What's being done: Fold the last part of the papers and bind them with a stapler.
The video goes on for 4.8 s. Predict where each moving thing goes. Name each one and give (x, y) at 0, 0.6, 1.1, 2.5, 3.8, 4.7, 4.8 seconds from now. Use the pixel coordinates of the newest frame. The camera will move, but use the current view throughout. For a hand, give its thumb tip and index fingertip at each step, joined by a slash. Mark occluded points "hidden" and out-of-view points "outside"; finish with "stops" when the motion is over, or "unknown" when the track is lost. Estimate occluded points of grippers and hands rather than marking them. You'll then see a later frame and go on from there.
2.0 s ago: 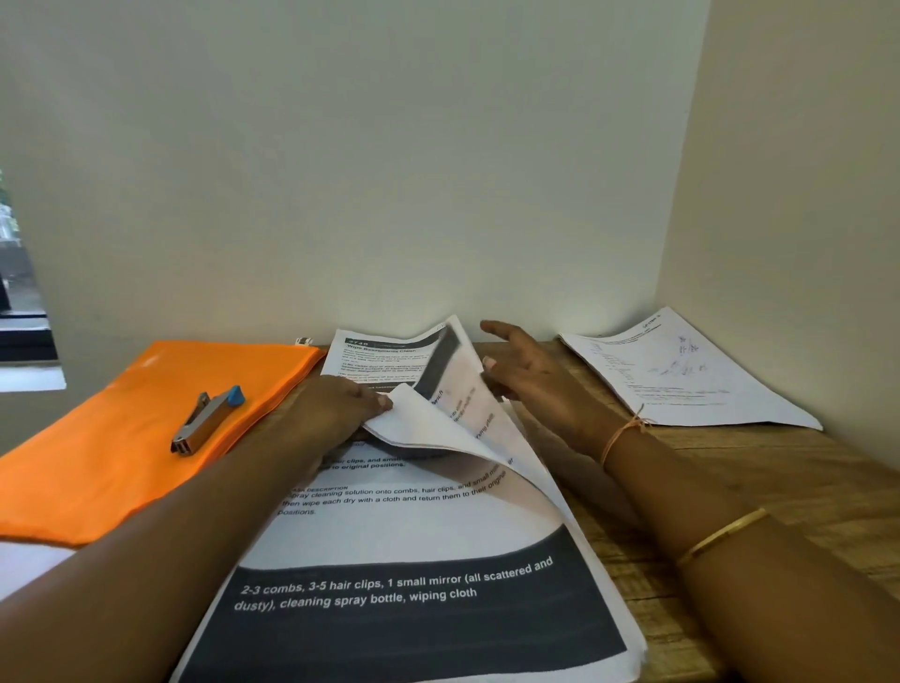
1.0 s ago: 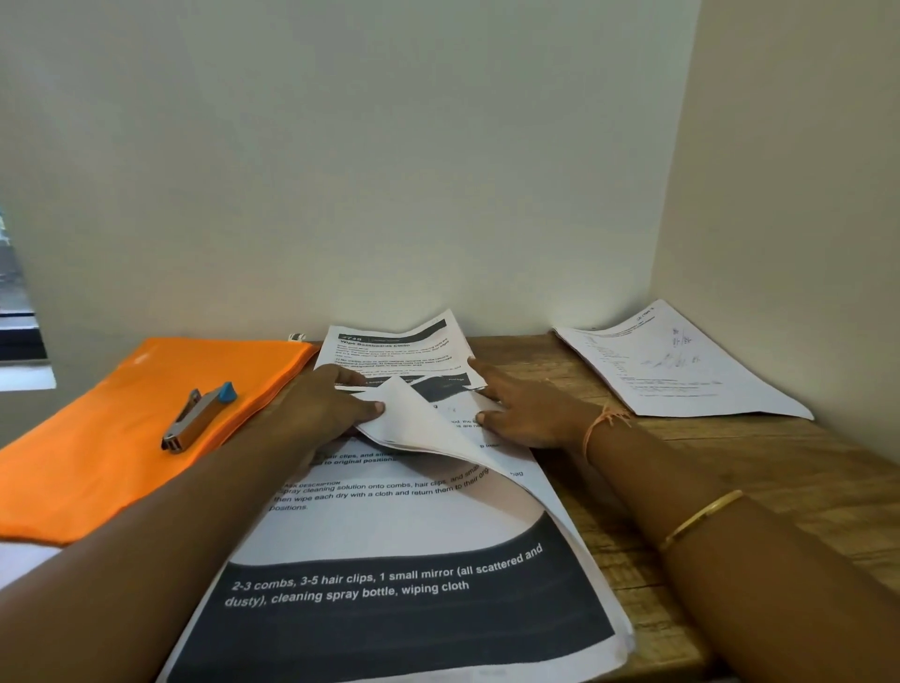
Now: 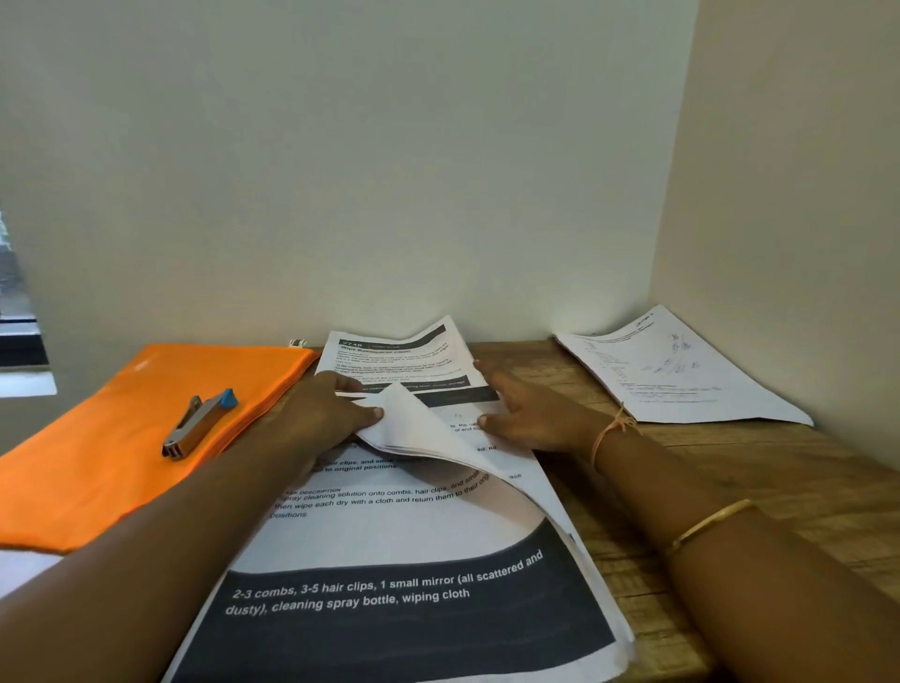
printed paper packet with black bands: (398, 528) (399, 530) (399, 527) (401, 527) (397, 528) (411, 511) (414, 507)
left hand: (385, 407)/(366, 387) (382, 413)/(382, 405) (379, 344)/(379, 390) (366, 352)/(391, 395) (385, 416)/(385, 412) (392, 380)/(366, 356) (393, 377)/(364, 352)
right hand: (472, 418)/(467, 361) (476, 411)/(461, 349) (439, 364)/(424, 331) (463, 346)/(450, 316) (476, 351)/(473, 323) (416, 434)/(420, 369) (420, 429)/(419, 377)

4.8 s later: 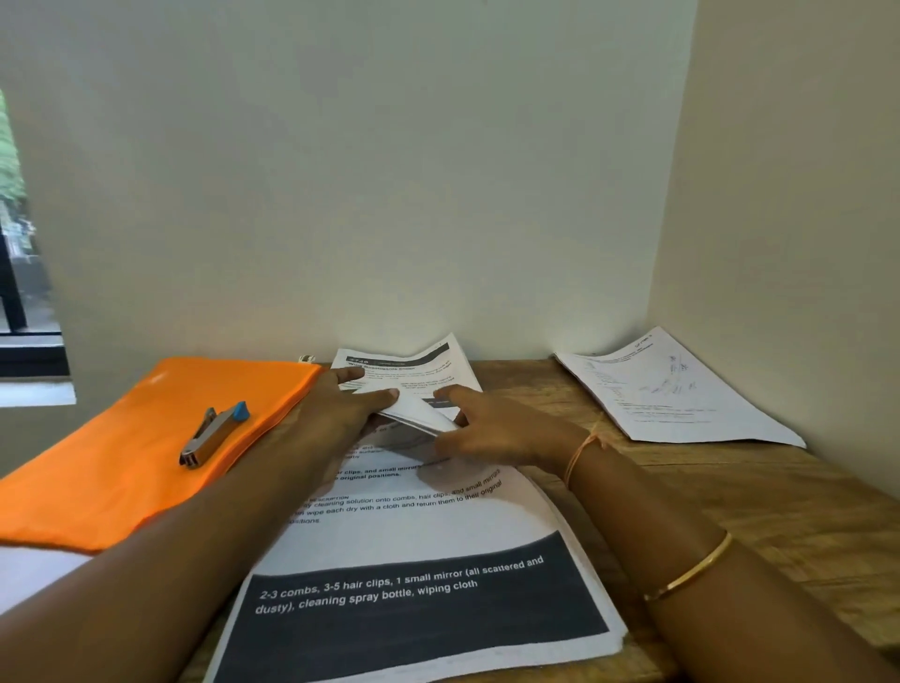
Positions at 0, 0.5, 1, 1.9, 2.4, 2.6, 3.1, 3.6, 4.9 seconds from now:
printed paper packet with black bands: (415, 518) (435, 483) (469, 385) (481, 333) (408, 333) (404, 329) (466, 347) (491, 293) (452, 388)
left hand: (397, 393)/(371, 369) (410, 368)/(345, 332) (393, 334)/(391, 316) (414, 348)/(416, 349) (384, 349)/(384, 334) (386, 357)/(381, 331) (343, 369)/(346, 349) (366, 356)/(370, 338) (344, 386)/(354, 373)
right hand: (421, 443)/(422, 394) (489, 426)/(473, 412) (530, 352)/(519, 340) (553, 333)/(541, 333) (465, 378)/(455, 361) (481, 394)/(468, 366) (576, 346)/(567, 333) (603, 317)/(598, 306) (563, 342)/(554, 343)

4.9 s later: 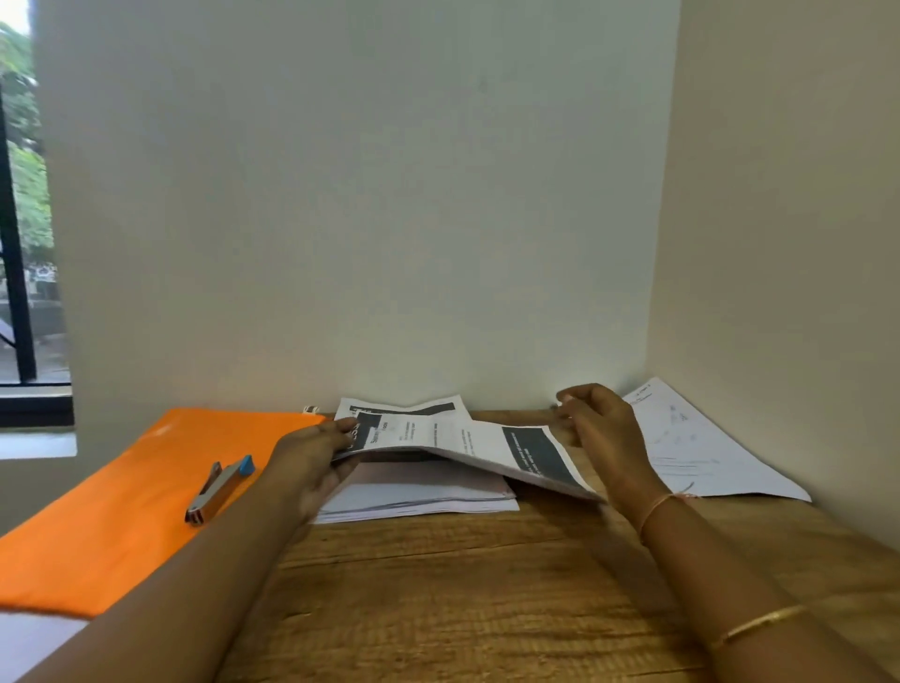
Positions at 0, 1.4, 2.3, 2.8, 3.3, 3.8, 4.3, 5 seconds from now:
printed paper packet with black bands: (457, 441) (500, 444) (503, 449) (501, 440) (512, 445) (507, 446) stops
metal stapler with blue tip: (219, 489) (219, 489) (262, 470) (324, 476) (331, 479) (340, 474) (341, 463) (355, 466)
left hand: (351, 439)/(362, 426) (362, 393)/(372, 435) (293, 432)/(287, 442) (346, 430)/(370, 449) (359, 429)/(370, 451) (362, 420)/(373, 445) (352, 413)/(370, 423) (371, 414)/(378, 428)
right hand: (565, 396)/(557, 397) (412, 430)/(404, 431) (408, 435)/(401, 436) (406, 431)/(401, 432) (405, 431)/(398, 436) (402, 427)/(392, 438) (405, 420)/(392, 430) (403, 421)/(388, 437)

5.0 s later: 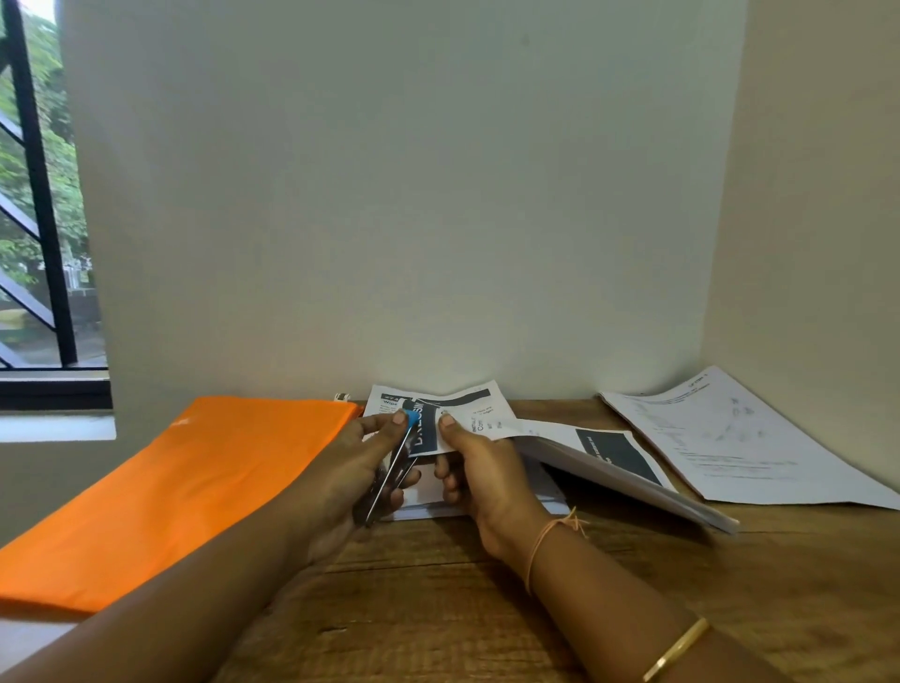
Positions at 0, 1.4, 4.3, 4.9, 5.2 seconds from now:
printed paper packet with black bands: (555, 446) (553, 454) (561, 456) (547, 451) (506, 483)
metal stapler with blue tip: (391, 465) (376, 472) (216, 480) (228, 487) (228, 487)
left hand: (407, 407)/(414, 421) (405, 414)/(421, 442) (292, 445)/(263, 417) (398, 421)/(410, 444) (370, 466)/(363, 427)
right hand: (441, 414)/(424, 431) (432, 429)/(415, 446) (438, 426)/(421, 436) (413, 421)/(396, 488) (418, 399)/(391, 445)

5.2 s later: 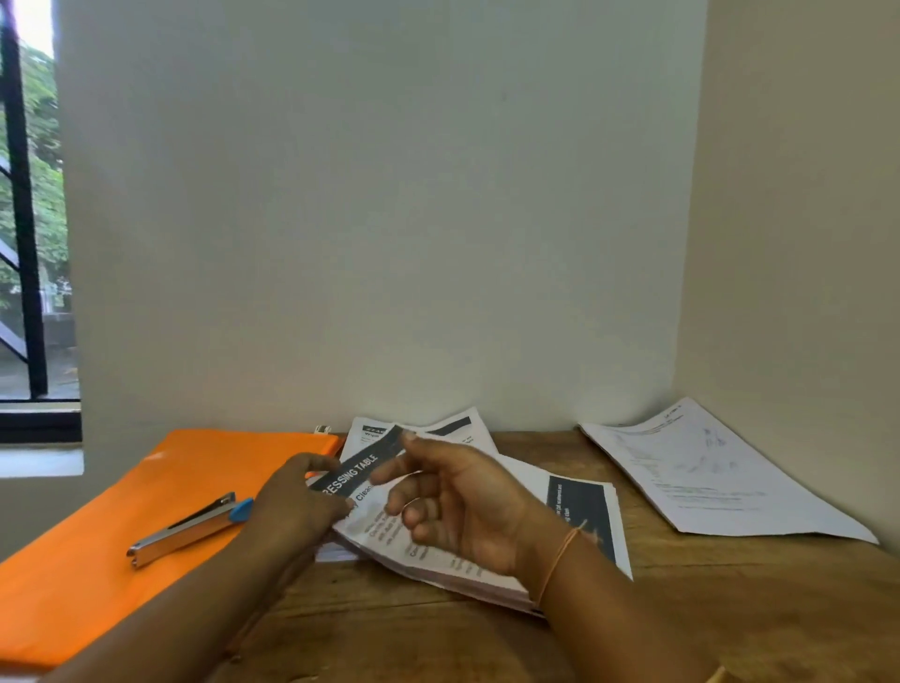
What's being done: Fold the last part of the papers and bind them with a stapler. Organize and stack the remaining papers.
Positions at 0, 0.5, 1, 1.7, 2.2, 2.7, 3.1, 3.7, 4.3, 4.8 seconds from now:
printed paper packet with black bands: (485, 518) (434, 479) (411, 471) (434, 465) (412, 478) (413, 474) (414, 468) (354, 474) stops
white worksheet with handwritten diagrams: (706, 473) (706, 473) (706, 473) (706, 473) (706, 473) (706, 473) (706, 473) (708, 473) (706, 466) (678, 451)
stack of white worksheets: hidden hidden hidden hidden hidden hidden hidden hidden (716, 473) (695, 457)
left hand: (349, 502)/(343, 461) (328, 406)/(322, 327) (343, 352)/(296, 298) (403, 474)/(393, 464) (359, 469)/(344, 441) (459, 495)/(423, 459) (462, 540)/(453, 482) (675, 540)/(643, 481) (637, 450)/(622, 443) (636, 449)/(649, 438)
right hand: (397, 435)/(370, 482) (512, 437)/(541, 400) (513, 446)/(514, 464) (531, 452)/(521, 456) (504, 465)/(494, 473) (463, 499)/(470, 494) (525, 460)/(517, 458) (715, 497)/(709, 487) (695, 499)/(697, 485) (698, 462)/(698, 443)

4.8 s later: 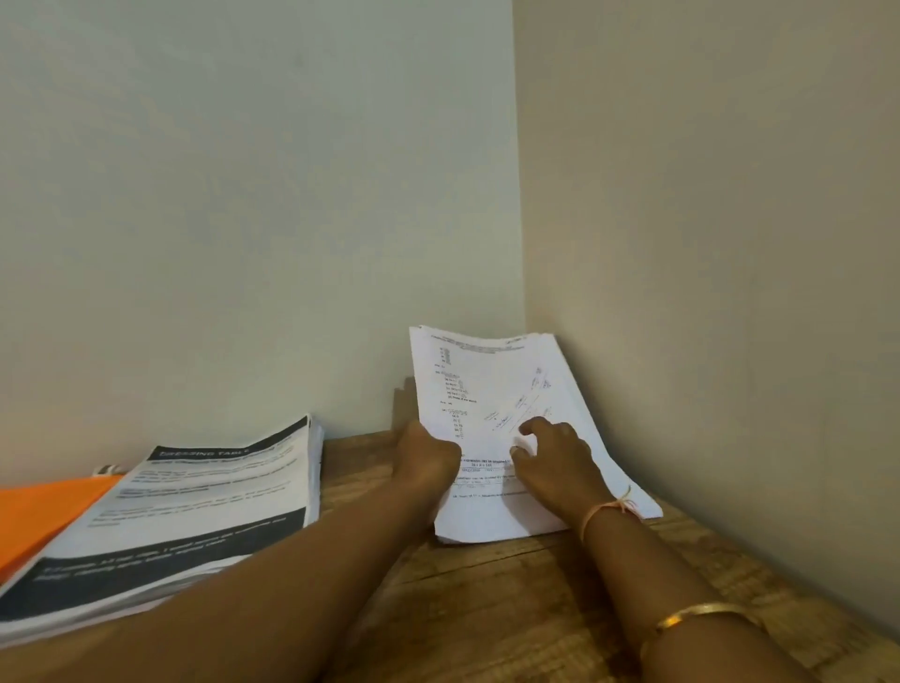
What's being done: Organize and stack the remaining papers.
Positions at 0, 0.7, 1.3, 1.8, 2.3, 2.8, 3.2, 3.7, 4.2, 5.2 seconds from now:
white worksheet with handwritten diagrams: (506, 434) (292, 387) (207, 446) (211, 539) (231, 534) (394, 542) (474, 536) (494, 547) (501, 526) (531, 513)
stack of white worksheets: (509, 439) (314, 394) (239, 451) (239, 540) (248, 547) (200, 565) (219, 558) (216, 564) (215, 564) (221, 576)
white worksheet with printed questions: hidden hidden hidden hidden hidden (202, 553) (220, 547) (218, 552) (216, 553) (269, 495)
left hand: (450, 440)/(459, 427) (197, 442)/(164, 397) (102, 414)/(99, 402) (136, 489)/(138, 485) (133, 474)/(152, 475) (119, 483)/(139, 474) (107, 485)/(133, 478) (108, 487)/(131, 483) (106, 489)/(130, 488) (106, 474)/(139, 464)
right hand: (513, 444)/(520, 423) (417, 389)/(402, 383) (355, 408)/(338, 407) (344, 475)/(356, 478) (375, 466)/(366, 483) (456, 460)/(449, 456) (523, 479)/(519, 475) (410, 478)/(460, 461) (401, 482)/(452, 450) (372, 451)/(361, 470)

